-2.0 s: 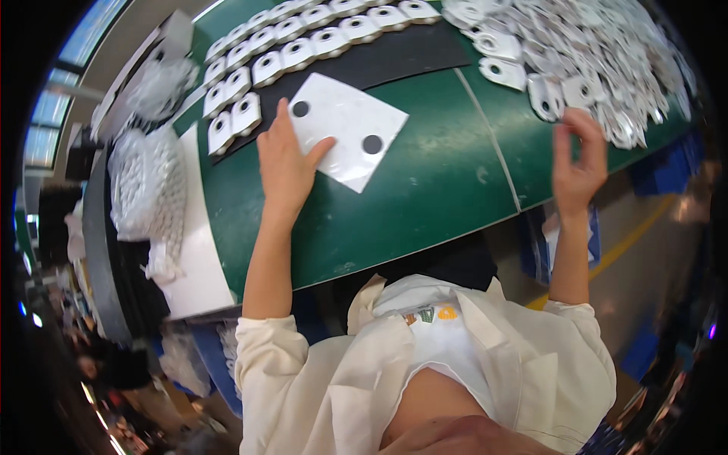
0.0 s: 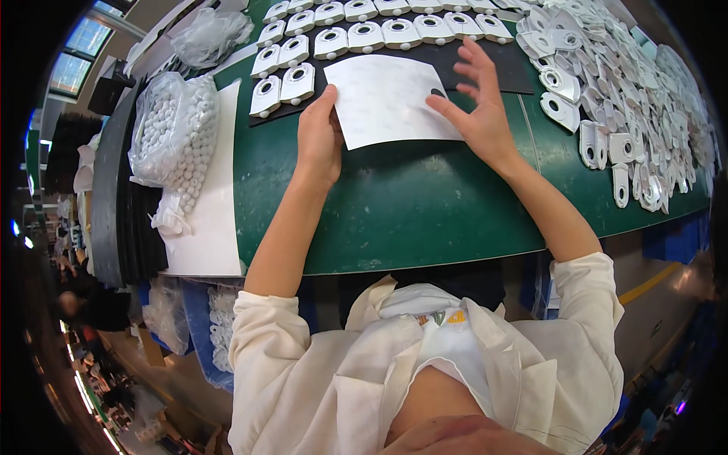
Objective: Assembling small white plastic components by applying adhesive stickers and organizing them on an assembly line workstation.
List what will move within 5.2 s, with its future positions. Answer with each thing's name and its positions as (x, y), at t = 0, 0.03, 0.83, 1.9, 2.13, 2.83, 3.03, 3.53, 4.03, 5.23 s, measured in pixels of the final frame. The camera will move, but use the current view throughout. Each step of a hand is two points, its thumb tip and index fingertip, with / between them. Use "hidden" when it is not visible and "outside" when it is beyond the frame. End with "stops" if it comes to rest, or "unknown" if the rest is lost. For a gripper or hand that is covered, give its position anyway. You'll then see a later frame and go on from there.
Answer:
white 3M adhesive backing sheet: (389, 101) (389, 101) (370, 98) (415, 148) (418, 168) (435, 259) (424, 204) (412, 182) (421, 168) (432, 215)
round black sticker: (437, 96) (437, 96) (425, 105) (472, 104) (473, 100) (476, 90) (488, 93) (494, 105) (492, 95) (495, 92)
left hand: (334, 86)/(356, 91) (330, 85)/(355, 88) (406, 139)/(404, 117) (416, 182)/(429, 155) (433, 191)/(441, 147) (434, 298)/(450, 284) (408, 174)/(415, 161) (394, 118)/(404, 97) (388, 157)/(379, 137) (395, 271)/(406, 259)
right hand: (434, 104)/(469, 44) (432, 105)/(467, 47) (426, 112)/(453, 55) (515, 125)/(533, 69) (486, 103)/(499, 59) (491, 99)/(508, 56) (499, 96)/(518, 62) (499, 101)/(507, 45) (502, 92)/(508, 53) (504, 89)/(508, 59)

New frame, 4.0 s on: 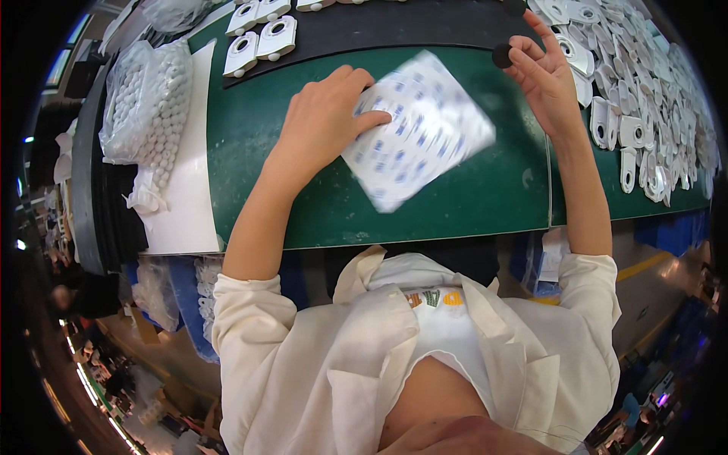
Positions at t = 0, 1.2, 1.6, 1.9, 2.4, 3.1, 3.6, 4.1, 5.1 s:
white 3M adhesive backing sheet: (416, 130) (427, 183) (445, 139) (445, 138) (430, 138) (433, 122) (370, 157) (421, 195) (422, 141)
left hand: (379, 117)/(368, 94) (385, 244)/(398, 232) (372, 204)/(392, 188) (416, 185)/(438, 168) (387, 122)/(389, 83) (408, 131)/(382, 96) (321, 199)/(299, 177) (404, 284)/(427, 227) (384, 128)/(395, 102)
right hand: (515, 53)/(521, 14) (514, 51)/(519, 21) (511, 45)/(519, 18) (512, 47)/(519, 20) (506, 50)/(509, 22) (509, 47)/(511, 20) (512, 45)/(516, 20) (521, 40)/(523, 19) (504, 54)/(505, 25)

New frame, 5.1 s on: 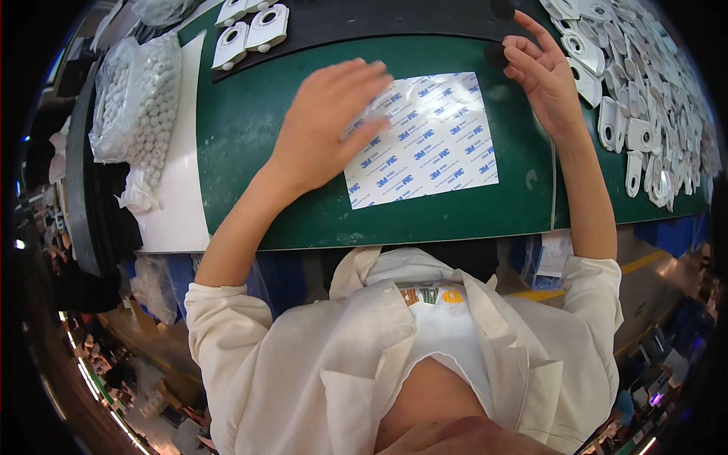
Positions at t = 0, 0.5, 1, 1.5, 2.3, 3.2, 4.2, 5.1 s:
white 3M adhesive backing sheet: (421, 139) (406, 156) stops
round black sticker: (496, 55) (487, 68) (484, 112) (493, 108) (496, 123) (486, 151) (477, 166) (474, 165)
round black sticker: (503, 8) (495, 15) (469, 43) (479, 45) (480, 46) (508, 67) (488, 74) (509, 63)
left hand: (380, 124)/(393, 96) (389, 103)/(396, 92) (437, 192)/(448, 160) (426, 172)/(423, 118) (401, 189)/(419, 147) (398, 189)/(410, 185) (405, 214)/(441, 182) (406, 215)/(439, 181)
right hand: (512, 48)/(514, 17) (500, 65)/(504, 23) (494, 107)/(482, 50) (503, 103)/(490, 48) (503, 116)/(489, 52) (499, 132)/(515, 75) (484, 153)/(496, 84) (485, 154)/(505, 87)

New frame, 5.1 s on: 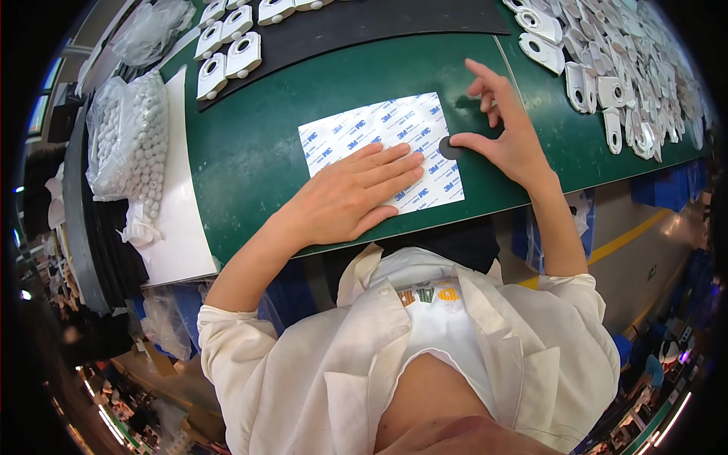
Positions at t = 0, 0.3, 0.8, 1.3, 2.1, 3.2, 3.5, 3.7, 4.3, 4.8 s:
white 3M adhesive backing sheet: (383, 154) (383, 154) (383, 154) (383, 154) (383, 154) (385, 177) (385, 176) (386, 168) stops
round black sticker: (463, 46) (469, 41) (314, 162) stops
left hand: (396, 208)/(421, 170) (392, 211)/(420, 173) (408, 258)/(399, 183) (404, 262)/(397, 184) (360, 230)/(355, 163) (385, 222)/(365, 159) (398, 251)/(359, 157) (398, 227)/(354, 130) (383, 195)/(334, 113) (376, 177)/(363, 133)
right hand: (461, 138)/(465, 70) (473, 109)/(476, 51) (322, 146)/(327, 143) (314, 157)/(317, 153) (388, 73)/(378, 60) (419, 179)/(400, 146) (420, 213)/(405, 145) (413, 193)/(402, 121) (427, 148)/(428, 91) (403, 175)/(379, 127)

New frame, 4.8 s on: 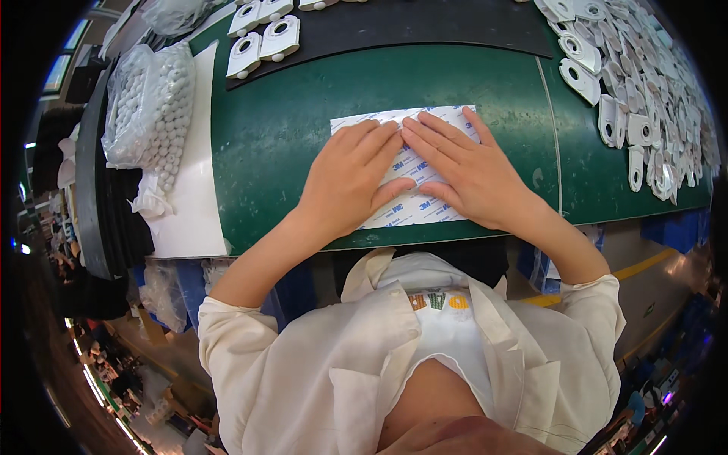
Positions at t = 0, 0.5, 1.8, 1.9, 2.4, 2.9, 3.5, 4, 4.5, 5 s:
round black sticker: (479, 164) (479, 164) (479, 163) (481, 164) (503, 130) (477, 142) stops
left hand: (403, 181)/(397, 135) (393, 119)/(387, 104) (448, 185)/(456, 124) stops
right hand: (430, 183)/(413, 132) (439, 123)/(439, 96) (489, 180)/(488, 148) (488, 176)/(487, 146) (500, 140)/(500, 118) (482, 135)/(484, 111) (477, 138)/(490, 117) (500, 133)/(512, 121) (435, 103)/(445, 98) (417, 114)/(406, 109)

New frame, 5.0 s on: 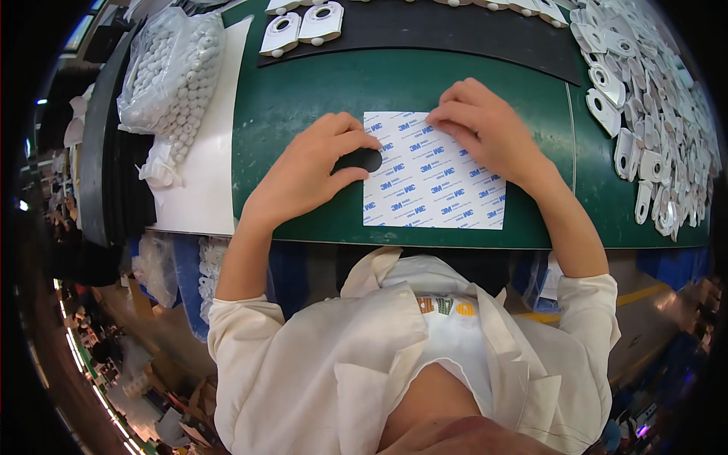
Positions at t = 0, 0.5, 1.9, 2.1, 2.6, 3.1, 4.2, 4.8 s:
small translucent glue bottle: hidden hidden hidden hidden hidden (144, 128) (476, 93) (499, 104)
white bottle cap: hidden hidden hidden hidden hidden (128, 125) (437, 54) (366, 45)
left hand: (361, 169)/(373, 146) (397, 139)/(399, 126) (343, 130)/(372, 112) (309, 122)/(336, 93) (116, 186)/(104, 197) (128, 134)/(120, 140) (447, 59)/(468, 38) (355, 33)/(367, 39)
right hand: (450, 120)/(440, 114) (464, 115)/(459, 102) (475, 95)/(474, 88) (481, 86)/(478, 78) (486, 79)/(482, 67) (485, 84)/(479, 71) (497, 71)/(449, 98) (483, 126)/(485, 96)

